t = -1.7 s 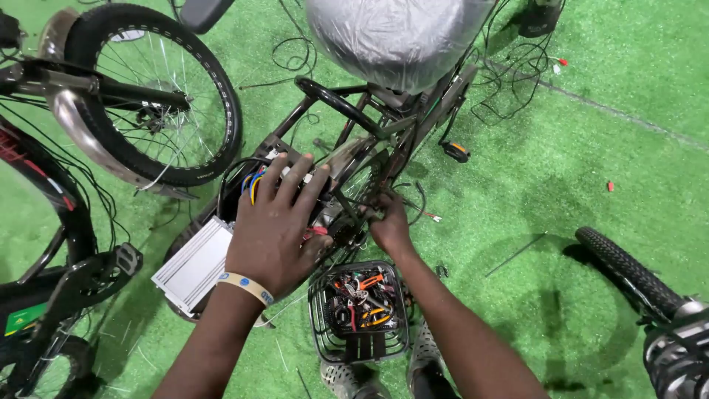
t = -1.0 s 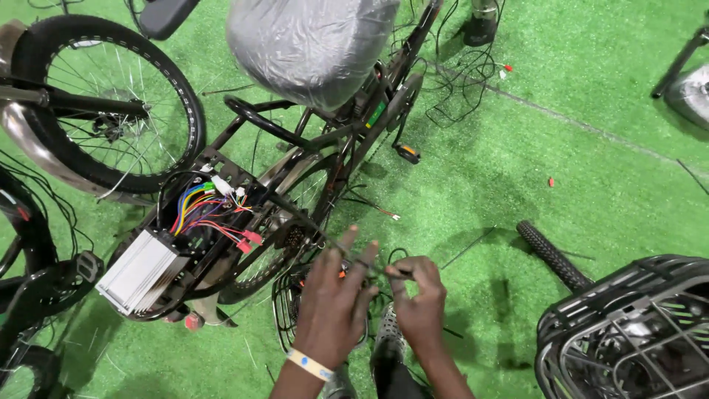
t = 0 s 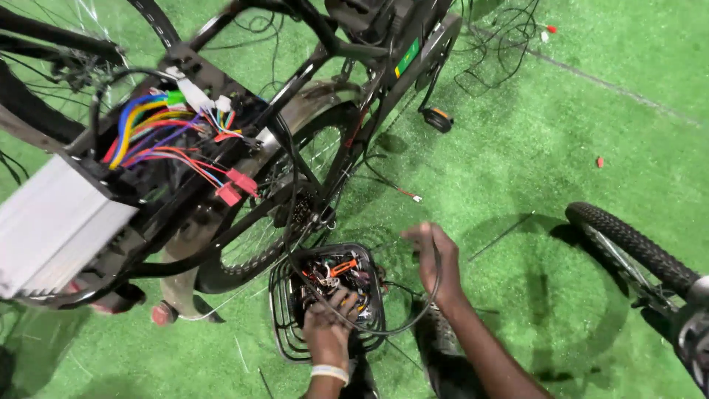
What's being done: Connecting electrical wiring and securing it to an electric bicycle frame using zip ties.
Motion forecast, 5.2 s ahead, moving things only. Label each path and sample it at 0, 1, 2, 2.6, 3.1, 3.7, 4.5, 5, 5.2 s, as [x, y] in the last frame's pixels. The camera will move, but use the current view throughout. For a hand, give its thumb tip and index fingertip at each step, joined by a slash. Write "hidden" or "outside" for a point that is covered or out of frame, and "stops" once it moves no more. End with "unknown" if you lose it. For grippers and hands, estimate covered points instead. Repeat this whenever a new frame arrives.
black cable with round socket connector: [404, 326] [405, 267] [396, 224] [397, 222] [391, 226] [426, 188] [423, 185] [401, 179] [418, 178]
left hand: [322, 305]/[323, 307] [351, 231]/[341, 210] [357, 163]/[356, 153] [350, 169]/[348, 151] [354, 169]/[354, 152] [362, 165]/[354, 171] [370, 167]/[364, 170] [363, 182]/[352, 175] [365, 191]/[351, 174]
right hand: [424, 227]/[405, 236] [374, 188]/[367, 179] [417, 145]/[416, 143] [373, 158]/[367, 144] [355, 161]/[359, 156] [372, 159]/[378, 151] [369, 167]/[382, 146] [422, 204]/[424, 205] [431, 236]/[437, 235]

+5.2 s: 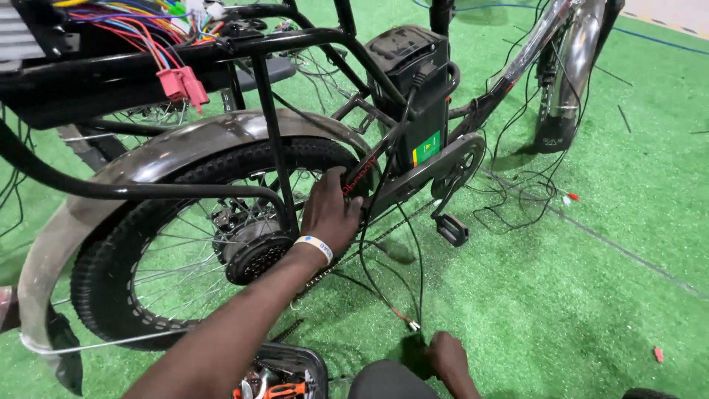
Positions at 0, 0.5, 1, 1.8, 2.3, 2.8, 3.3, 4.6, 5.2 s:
black cable with round socket connector: [420, 266] [393, 237] [392, 247] [379, 255] [397, 262] [399, 267] [400, 270] [405, 275] [398, 274]
black motor cable with pin plug: hidden [342, 257] [365, 238] [356, 258] [373, 263] [374, 264] stops
left hand: [356, 202]/[344, 173] [320, 300]/[340, 281] [382, 238]/[381, 238] [360, 247]/[363, 245] [370, 261]/[371, 259] [368, 268]/[372, 260] [366, 270]/[371, 264] stops
right hand: [429, 350]/[437, 352] [404, 242]/[402, 240] [411, 241]/[405, 238] [363, 275]/[369, 260] [385, 268]/[379, 261] [399, 273]/[396, 274] [403, 277]/[402, 280] [413, 272]/[407, 281] [404, 278]/[398, 274]

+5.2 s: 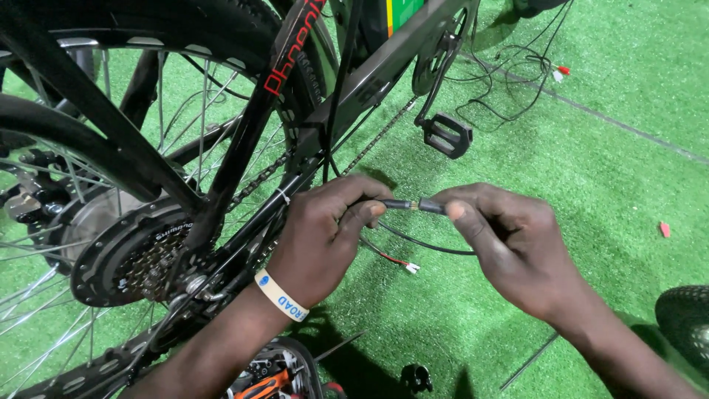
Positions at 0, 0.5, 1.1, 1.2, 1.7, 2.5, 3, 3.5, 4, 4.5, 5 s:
black cable with round socket connector: [434, 207] [437, 206] [426, 207] [425, 207] [424, 210] [421, 205] [420, 225] [443, 208] [432, 218] [483, 329] [476, 363]
black motor cable with pin plug: [394, 204] [396, 203] [395, 206] [394, 206] [395, 210] [392, 209] [391, 226] [399, 222] [389, 217] [400, 246] [377, 274]
left hand: [380, 208]/[391, 199] [379, 207]/[389, 202] [381, 208]/[393, 209] [381, 210]/[391, 207] [380, 215]/[390, 209] [367, 220]/[384, 221] [361, 231]/[369, 239] [375, 234]/[376, 236] [359, 222]/[371, 228] [355, 253]/[382, 222] [304, 323]/[315, 278]
right hand: [449, 213]/[431, 208] [443, 217]/[425, 207] [437, 217]/[420, 209] [439, 218]/[422, 212] [433, 218]/[422, 213] [421, 223]/[407, 220] [414, 239]/[402, 236] [420, 230]/[408, 231] [422, 230]/[407, 229] [441, 258]/[441, 258] [471, 290]/[476, 276]

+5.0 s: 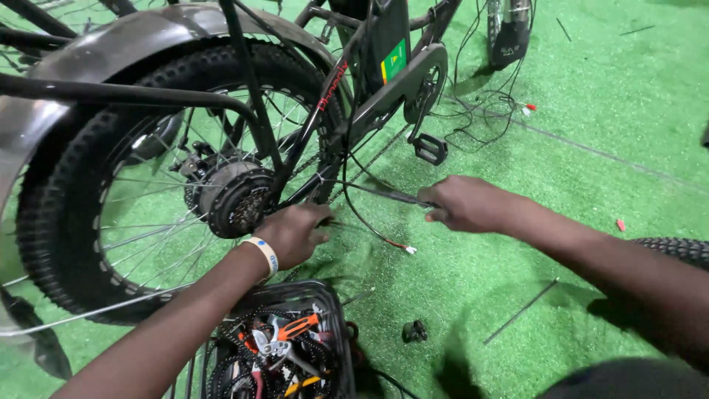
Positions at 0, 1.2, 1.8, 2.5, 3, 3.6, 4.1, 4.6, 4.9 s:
black cable with round socket connector: [410, 199] [368, 160] [368, 160] [368, 160] [368, 160] [368, 160] [382, 116] [398, 131] [417, 117]
black motor cable with pin plug: [368, 190] [347, 159] [347, 159] [347, 159] [347, 159] [347, 159] hidden hidden hidden
black cable with red lead and white plug: [391, 242] [391, 242] [391, 242] [391, 242] [391, 242] [391, 242] [334, 145] [369, 136] [363, 141]
black wire basket of tools: [271, 349] [283, 334] [352, 298] [355, 292] [353, 280] [408, 226] stops
left hand: [324, 238]/[331, 214] [205, 329]/[185, 325] [285, 328]/[275, 326] [296, 319]/[280, 319] [272, 320]/[262, 324] [332, 257]/[318, 253] [365, 163]/[359, 154] [345, 171]/[339, 154] [362, 143]/[352, 133]
right hand: [431, 219]/[435, 211] [349, 263]/[344, 256] [370, 215]/[366, 200] [349, 255]/[353, 253] [359, 245]/[351, 248] [357, 203]/[354, 206] [360, 146]/[357, 140] [390, 125]/[391, 127] [402, 112]/[402, 112]

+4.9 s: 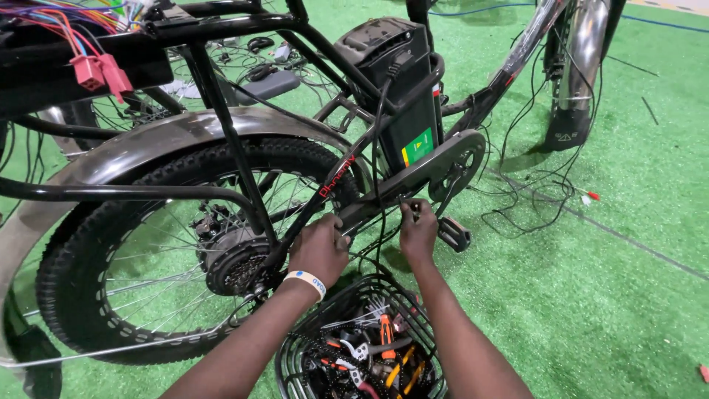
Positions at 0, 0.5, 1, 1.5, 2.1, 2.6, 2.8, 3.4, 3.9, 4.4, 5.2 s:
black cable with round socket connector: [388, 231] [371, 250] [371, 250] [371, 250] [371, 250] [371, 250] [371, 250] hidden hidden hidden hidden
black cable with red lead and white plug: [382, 216] [402, 203] [410, 200] [438, 226] [410, 281] [392, 24] hidden hidden outside outside outside
left hand: [344, 241]/[339, 228] [399, 188]/[401, 197] [309, 94]/[350, 118] [366, 187]/[387, 204] [283, 128]/[309, 138] [312, 186]/[325, 177] [309, 186]/[304, 161] outside outside/[296, 2] [251, 24]/[250, 20] outside
right hand: [405, 205]/[406, 204] [388, 226]/[396, 223] [429, 178]/[412, 199] [443, 184]/[434, 202] [408, 227]/[409, 240] [469, 146]/[447, 119] [445, 153]/[450, 140] outside outside [435, 95]/[440, 80] outside

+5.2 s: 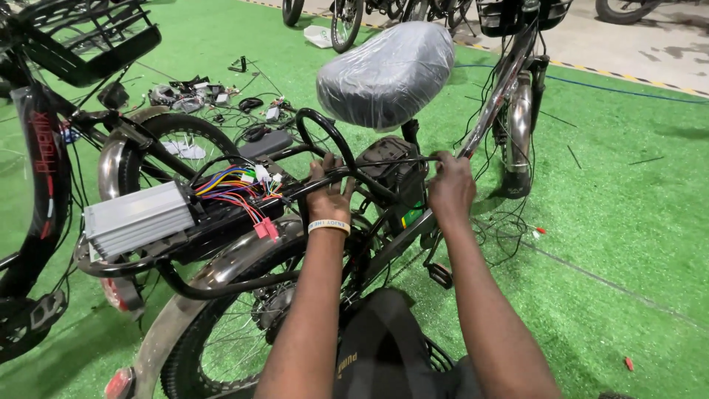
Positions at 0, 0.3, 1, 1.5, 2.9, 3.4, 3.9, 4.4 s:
black cable with red lead and white plug: [399, 161] [347, 174] [291, 171] [274, 167] [173, 137] [236, 96] [286, 177] [325, 171]
left hand: [311, 161]/[318, 162] [315, 197]/[318, 192] [329, 220]/[335, 212] [298, 245]/[293, 208] [124, 113]/[140, 120] [251, 168]/[261, 171] [232, 192]/[231, 175] [209, 183]/[225, 174]
right hand: [439, 168]/[431, 160] [362, 164]/[350, 159] [301, 186]/[302, 190] [286, 176]/[292, 187] [357, 170]/[355, 164] [218, 112]/[215, 88] [291, 179]/[286, 201] [327, 170]/[307, 169]

